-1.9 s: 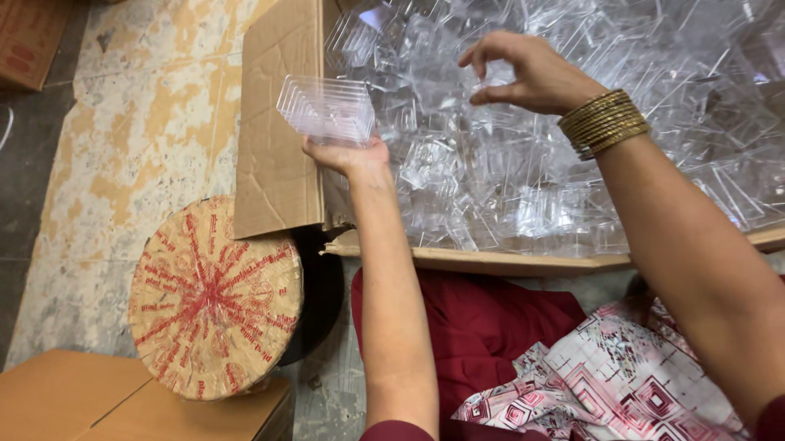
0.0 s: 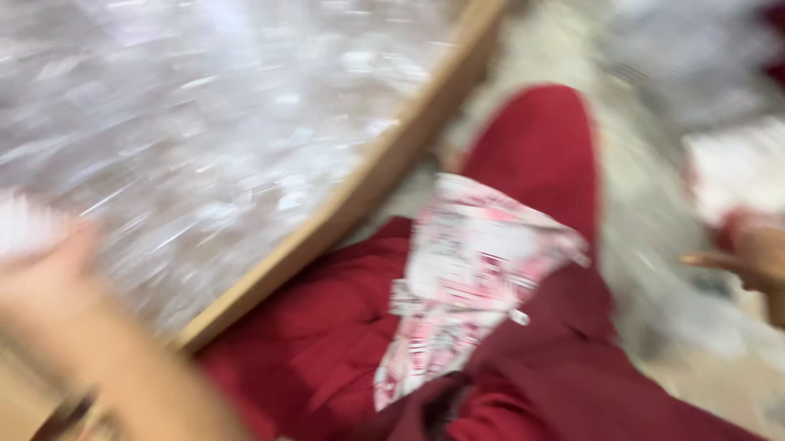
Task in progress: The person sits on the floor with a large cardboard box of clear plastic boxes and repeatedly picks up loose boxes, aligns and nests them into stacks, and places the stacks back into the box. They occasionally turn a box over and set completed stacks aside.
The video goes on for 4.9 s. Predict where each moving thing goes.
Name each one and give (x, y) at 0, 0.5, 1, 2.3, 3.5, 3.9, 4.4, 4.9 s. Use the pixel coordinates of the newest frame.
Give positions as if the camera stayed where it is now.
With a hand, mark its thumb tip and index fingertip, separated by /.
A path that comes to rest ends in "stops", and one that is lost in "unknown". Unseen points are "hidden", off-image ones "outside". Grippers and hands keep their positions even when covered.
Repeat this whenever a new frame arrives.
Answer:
stack of nested clear plastic boxes: (27, 225) outside outside outside (10, 228) (12, 166) (5, 177) (3, 170)
clear plastic box: hidden outside (3, 32) hidden hidden hidden hidden hidden
right hand: (667, 261)/(701, 249) outside (9, 11)/(8, 7) outside (52, 97)/outside outside outside outside

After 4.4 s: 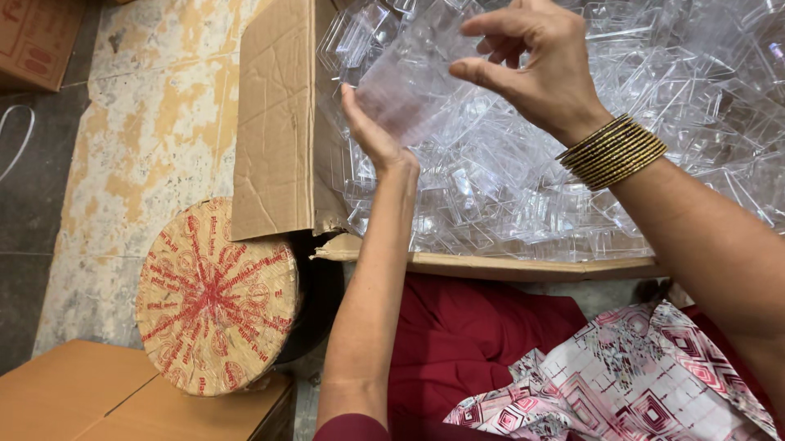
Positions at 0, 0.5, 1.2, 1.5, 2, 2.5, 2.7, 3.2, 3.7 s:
stack of nested clear plastic boxes: (397, 96) (399, 91) (393, 92) (385, 90) (382, 116) (378, 119) (378, 130) (348, 125) (374, 126)
clear plastic box: hidden hidden hidden (484, 67) (452, 45) (465, 39) (457, 37) (410, 58) (448, 37)
left hand: (348, 89)/(348, 88) (345, 92)/(364, 81) (347, 98)/(363, 91) (351, 96)/(382, 78) (393, 84)/(425, 82) (372, 80)/(423, 73) (350, 75)/(429, 61) (330, 88)/(376, 48) (344, 81)/(411, 60)
right hand: (459, 70)/(471, 42) (456, 79)/(466, 28) (493, 40)/(493, 47) (501, 76)/(521, 71) (487, 56)/(475, 45) (507, 37)/(503, 30) (496, 45)/(486, 35) (490, 100)/(478, 65) (460, 68)/(473, 4)

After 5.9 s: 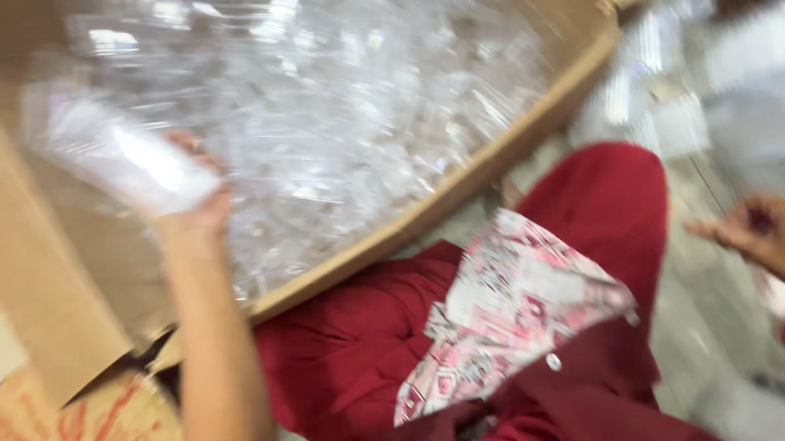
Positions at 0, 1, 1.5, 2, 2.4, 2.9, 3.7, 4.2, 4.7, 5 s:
stack of nested clear plastic boxes: (129, 153) (119, 169) (155, 159) (153, 186) (155, 164) (161, 144) (173, 145) (160, 177) (153, 158) (167, 148)
clear plastic box: hidden outside (239, 6) (141, 71) (120, 15) (93, 85) hidden hidden hidden hidden
clear plastic box: hidden hidden hidden hidden hidden hidden hidden (174, 96) (130, 46) (106, 77)
left hand: (114, 163)/(158, 145) (97, 171)/(139, 143) (142, 138)/(175, 119) (69, 141)/(145, 115) (100, 162)/(148, 123) (77, 182)/(114, 141) (114, 167)/(148, 131) (159, 136)/(187, 129) (109, 186)/(120, 145) (97, 194)/(123, 163)
right hand: (662, 235)/(688, 216) (234, 45)/(246, 40) unknown

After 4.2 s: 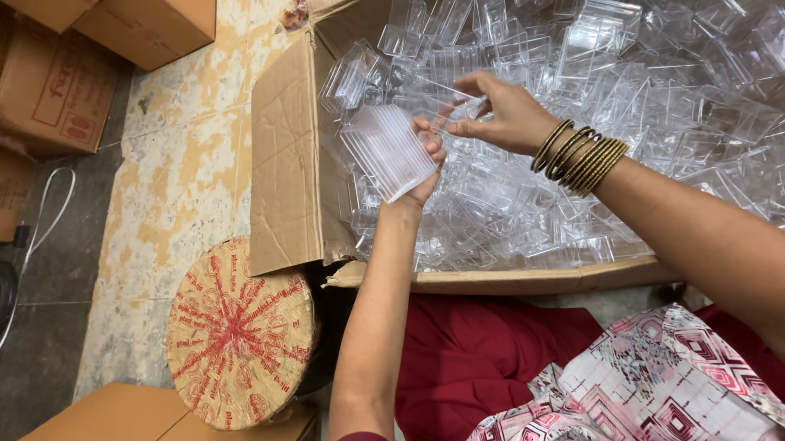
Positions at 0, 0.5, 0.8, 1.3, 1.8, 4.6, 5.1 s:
stack of nested clear plastic boxes: (389, 152) (385, 137) (398, 133) (393, 134) (395, 133) (372, 122) (399, 136)
clear plastic box: (432, 100) (442, 62) (420, 78) (429, 75) (449, 67) hidden hidden
left hand: (403, 124)/(424, 125) (353, 145)/(369, 120) (347, 148)/(364, 133) (348, 149)/(367, 124) (350, 148)/(371, 127) (351, 121)/(373, 117) (369, 130)/(399, 119)
right hand: (452, 134)/(460, 86) (460, 90)/(474, 43) (445, 103)/(455, 71) (441, 112)/(458, 72) (461, 84)/(477, 62) outside outside

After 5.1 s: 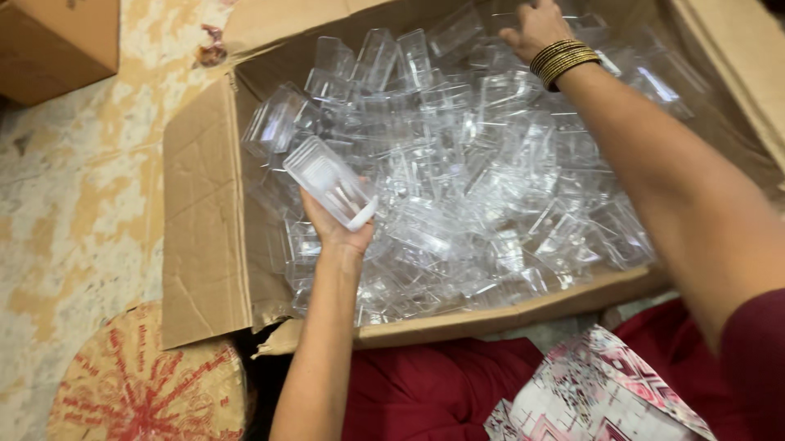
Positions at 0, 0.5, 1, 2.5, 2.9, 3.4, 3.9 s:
stack of nested clear plastic boxes: (331, 183) (350, 171) (364, 167) (347, 177) (346, 178) (331, 208) (318, 217)
clear plastic box: (505, 20) (484, 38) (442, 83) hidden hidden hidden hidden
clear plastic box: hidden hidden hidden (500, 68) (497, 64) (384, 125) (359, 143)
left hand: (299, 179)/(331, 166) (311, 176)/(344, 160) (319, 168)/(351, 153) (321, 164)/(351, 160) (329, 165)/(364, 169) (311, 160)/(354, 143) (302, 168)/(342, 138)
right hand: (487, 32)/(501, 3) (472, 53)/(480, 13) (452, 104)/(453, 65) unknown

